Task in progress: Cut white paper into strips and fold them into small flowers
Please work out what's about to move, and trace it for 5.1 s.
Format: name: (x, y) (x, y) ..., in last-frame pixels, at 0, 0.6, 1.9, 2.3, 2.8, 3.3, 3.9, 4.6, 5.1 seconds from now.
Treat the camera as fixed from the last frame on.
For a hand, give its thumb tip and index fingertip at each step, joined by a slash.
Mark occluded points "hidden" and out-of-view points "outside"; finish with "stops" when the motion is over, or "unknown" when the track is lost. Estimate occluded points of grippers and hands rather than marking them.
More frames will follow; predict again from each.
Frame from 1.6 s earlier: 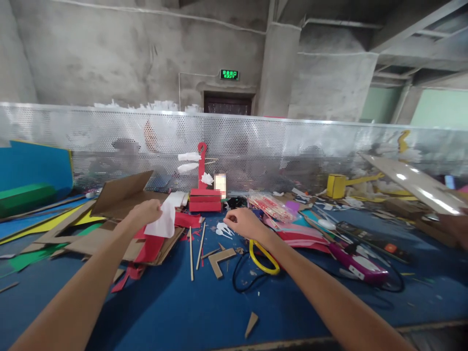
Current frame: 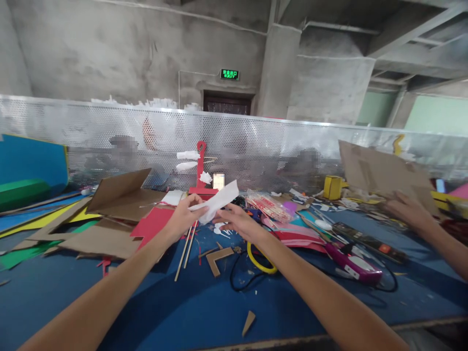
white paper sheet: (217, 202) (214, 211) (190, 201) (183, 197) (175, 187) (169, 186) (174, 186) (169, 186) (181, 184)
scissors with yellow and red handles: (254, 246) (254, 246) (256, 242) (237, 212) (229, 211) (225, 224) (223, 220) (224, 216) (229, 210)
left hand: (209, 207)/(202, 208) (214, 218)/(210, 191) (200, 211)/(198, 204) (196, 204)/(197, 200) (193, 198)/(188, 183) (191, 199)/(182, 182) (198, 200)/(190, 182) (188, 197)/(189, 186) (198, 202)/(198, 202)
right hand: (219, 212)/(216, 210) (221, 213)/(218, 211) (255, 247)/(262, 239) (237, 216)/(233, 207) (224, 222)/(226, 211) (222, 233)/(223, 226) (219, 229)/(220, 220) (224, 237)/(222, 212) (233, 220)/(227, 203)

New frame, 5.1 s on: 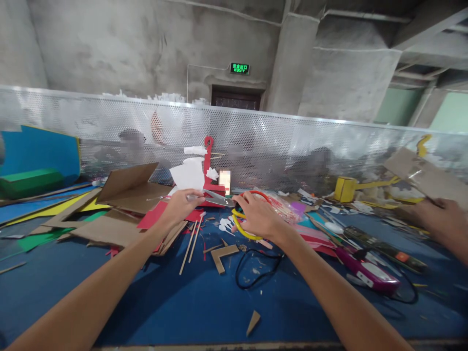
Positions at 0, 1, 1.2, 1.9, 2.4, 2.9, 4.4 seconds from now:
white paper sheet: (188, 179) (205, 208) (198, 203) (186, 190) (186, 189) (178, 180) (190, 182)
scissors with yellow and red handles: (235, 208) (254, 205) (252, 206) (235, 211) (233, 210) (233, 215) (230, 213)
left hand: (204, 198)/(204, 198) (207, 220)/(206, 227) (204, 213)/(208, 212) (196, 192)/(189, 193) (198, 195)/(198, 193) (194, 192)/(191, 178) (205, 196)/(200, 177)
right hand: (240, 218)/(233, 200) (248, 205)/(254, 189) (246, 207)/(251, 192) (232, 220)/(231, 207) (230, 221)/(229, 206) (229, 226)/(230, 213) (225, 218)/(227, 220)

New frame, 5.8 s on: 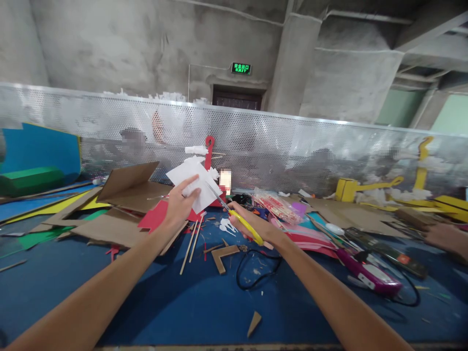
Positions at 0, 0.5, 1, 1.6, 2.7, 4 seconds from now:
white paper sheet: (194, 183) (195, 184) (194, 183) (196, 186) (196, 187) (201, 193)
left hand: (200, 190)/(198, 176) (202, 190)/(199, 177) (200, 189)/(197, 177) (203, 190)/(202, 178) (204, 190)/(201, 176) (211, 195)/(208, 181)
right hand: (227, 221)/(227, 214) (226, 216)/(227, 213) (227, 216)/(227, 211) (227, 212)/(226, 215) stops

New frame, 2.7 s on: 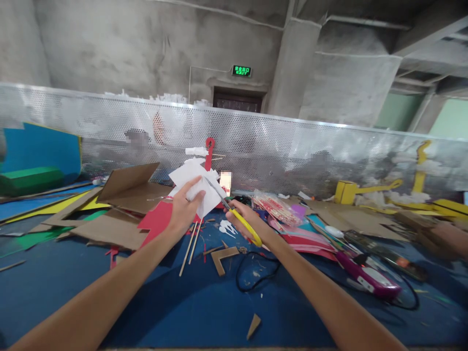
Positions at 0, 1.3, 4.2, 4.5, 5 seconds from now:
white paper sheet: (197, 188) (201, 194) (161, 219) (153, 220) (153, 220)
scissors with yellow and red handles: (232, 211) (233, 210) (258, 226) (260, 236) (260, 239)
white paper strip: hidden hidden (204, 235) (212, 240) (219, 227)
left hand: (204, 192)/(201, 178) (211, 196)/(208, 183) (167, 209)/(173, 199) (210, 239)/(217, 236) (213, 225)/(213, 226)
right hand: (225, 214)/(226, 213) (225, 213)/(229, 214) (259, 228)/(262, 225) (260, 239)/(265, 234) (245, 219)/(249, 218)

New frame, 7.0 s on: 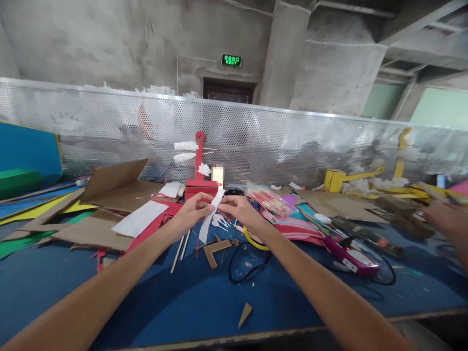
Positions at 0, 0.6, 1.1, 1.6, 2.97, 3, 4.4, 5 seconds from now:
white paper strip: (210, 214) (210, 215) (216, 211) (214, 215) (214, 217) (214, 217) (238, 200) (222, 225)
white paper strip: hidden hidden hidden hidden hidden hidden (185, 221) (179, 247)
left hand: (215, 207)/(214, 202) (215, 207)/(214, 203) (216, 208)/(213, 211) (216, 208)/(215, 212) (217, 210)/(212, 215) (217, 210)/(212, 215) (200, 213)/(195, 215) (211, 215)/(213, 203)
right hand: (218, 207)/(217, 210) (218, 207)/(217, 210) (218, 209)/(218, 211) (218, 208)/(218, 212) (217, 208)/(217, 212) (216, 209)/(217, 212) (237, 191)/(238, 191) (212, 219)/(215, 215)

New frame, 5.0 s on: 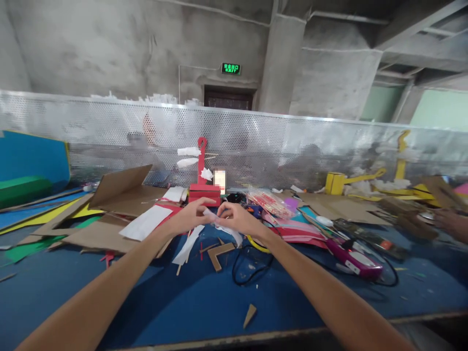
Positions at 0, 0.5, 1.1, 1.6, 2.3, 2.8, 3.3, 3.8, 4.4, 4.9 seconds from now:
white paper strip: (225, 228) (215, 223) (215, 224) (212, 225) (215, 227) (218, 220) (221, 212) (219, 218) (214, 215) (213, 220)
left hand: (214, 219)/(216, 207) (212, 223)/(215, 217) (213, 227)/(211, 229) (212, 229)/(209, 232) (215, 232)/(214, 234) (218, 229)/(215, 230) (221, 220)/(220, 214) (219, 214)/(217, 213) (215, 210)/(212, 208) (215, 210)/(219, 209)
right hand: (216, 222)/(218, 219) (217, 224)/(217, 217) (219, 229)/(212, 224) (215, 224)/(213, 225) (219, 225)/(215, 223) (219, 216)/(217, 217) (219, 214)/(218, 209) (218, 214)/(217, 209) (216, 218)/(216, 218) (218, 219)/(215, 221)

